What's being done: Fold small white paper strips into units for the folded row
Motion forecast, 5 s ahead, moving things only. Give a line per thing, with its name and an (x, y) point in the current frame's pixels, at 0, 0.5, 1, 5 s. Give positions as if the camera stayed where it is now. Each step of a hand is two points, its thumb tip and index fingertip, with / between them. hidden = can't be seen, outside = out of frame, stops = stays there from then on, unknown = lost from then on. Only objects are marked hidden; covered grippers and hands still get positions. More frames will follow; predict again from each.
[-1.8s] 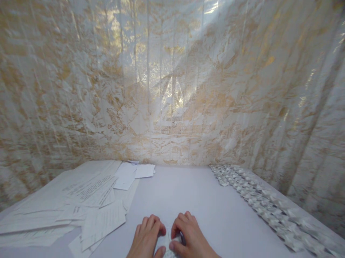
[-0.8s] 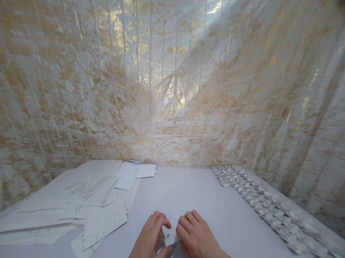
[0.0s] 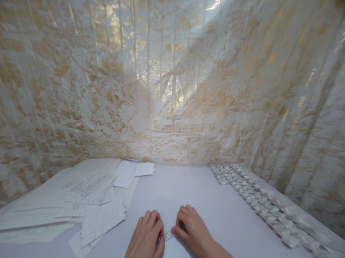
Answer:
small white folded paper: (168, 232) (167, 232) (169, 232) (186, 208)
left hand: (158, 237)/(162, 240) (156, 238)/(163, 233) (154, 241)/(162, 234) (181, 214)/(175, 199)
right hand: (174, 230)/(176, 231) (173, 231)/(174, 226) (184, 234)/(173, 223) (185, 210)/(184, 212)

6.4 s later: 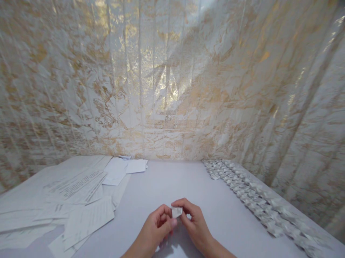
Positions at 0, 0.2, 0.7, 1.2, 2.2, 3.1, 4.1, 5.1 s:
small white folded paper: (177, 212) (177, 213) (175, 215) (174, 215) (171, 212) (167, 207) stops
left hand: (178, 219)/(172, 222) (181, 219)/(172, 227) (176, 211)/(175, 225) (176, 211)/(170, 222) (172, 213)/(168, 219) (172, 210)/(170, 220) (171, 209)/(174, 210) (173, 209)/(175, 207)
right hand: (179, 212)/(170, 208) (181, 217)/(172, 211) (177, 214)/(170, 214) (177, 216)/(168, 213) (173, 209)/(173, 214) (173, 212)/(167, 207) (172, 210)/(168, 209) (176, 210)/(175, 213)

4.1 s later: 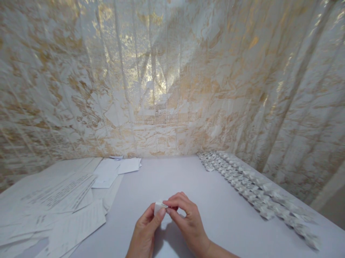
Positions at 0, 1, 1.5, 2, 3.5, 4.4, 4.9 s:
small white folded paper: (160, 207) (161, 205) (161, 206) (161, 205) (163, 204) (166, 209) (167, 211)
left hand: (164, 207)/(168, 207) (166, 207)/(169, 204) (165, 207)/(167, 201) (165, 206)/(168, 203) (162, 206)/(159, 207) (166, 208)/(163, 218) (166, 207)/(161, 220)
right hand: (165, 208)/(162, 207) (170, 207)/(169, 211) (167, 209)/(167, 218) (167, 208)/(168, 212) (169, 206)/(172, 213) (169, 210)/(166, 208) (172, 209)/(173, 214)

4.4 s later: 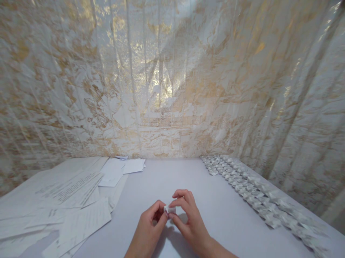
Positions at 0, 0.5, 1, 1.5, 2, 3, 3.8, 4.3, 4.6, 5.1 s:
small white folded paper: (169, 211) (171, 212) (169, 213) (171, 209) (171, 209) (173, 214) (172, 211) (168, 210) (169, 214) (167, 219)
left hand: (170, 209)/(166, 219) (170, 209)/(164, 221) (168, 212)/(161, 224) (168, 211)/(166, 220) (167, 210)/(166, 218) (172, 214)/(173, 216) (170, 208)/(170, 203) (168, 207)/(168, 203) (169, 205)/(167, 217) (171, 206)/(167, 221)
right hand: (172, 212)/(169, 209) (175, 211)/(176, 216) (171, 217)/(173, 221) (171, 207)/(169, 208) (171, 211)/(171, 212) (175, 213)/(176, 215) (177, 208)/(171, 219) (172, 208)/(171, 204) (172, 208)/(171, 205) (170, 213)/(169, 208)

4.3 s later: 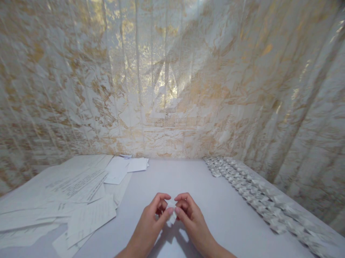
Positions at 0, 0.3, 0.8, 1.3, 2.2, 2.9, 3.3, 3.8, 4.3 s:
small white folded paper: (171, 209) (172, 213) (171, 218) (173, 214) (172, 213) (174, 207) (174, 208) (173, 211) (174, 211)
left hand: (172, 206)/(171, 202) (173, 204)/(171, 216) (175, 206)/(170, 220) (175, 205)/(167, 220) (173, 203)/(164, 217) (171, 208)/(171, 211) (174, 210)/(171, 212) (172, 208)/(167, 214) (172, 207)/(165, 209)
right hand: (176, 207)/(175, 204) (176, 208)/(174, 205) (174, 211)/(172, 207) (178, 206)/(175, 202) (172, 213)/(174, 213) (174, 213)/(174, 209) (175, 206)/(176, 212) (175, 206)/(178, 212) (177, 205)/(178, 203)

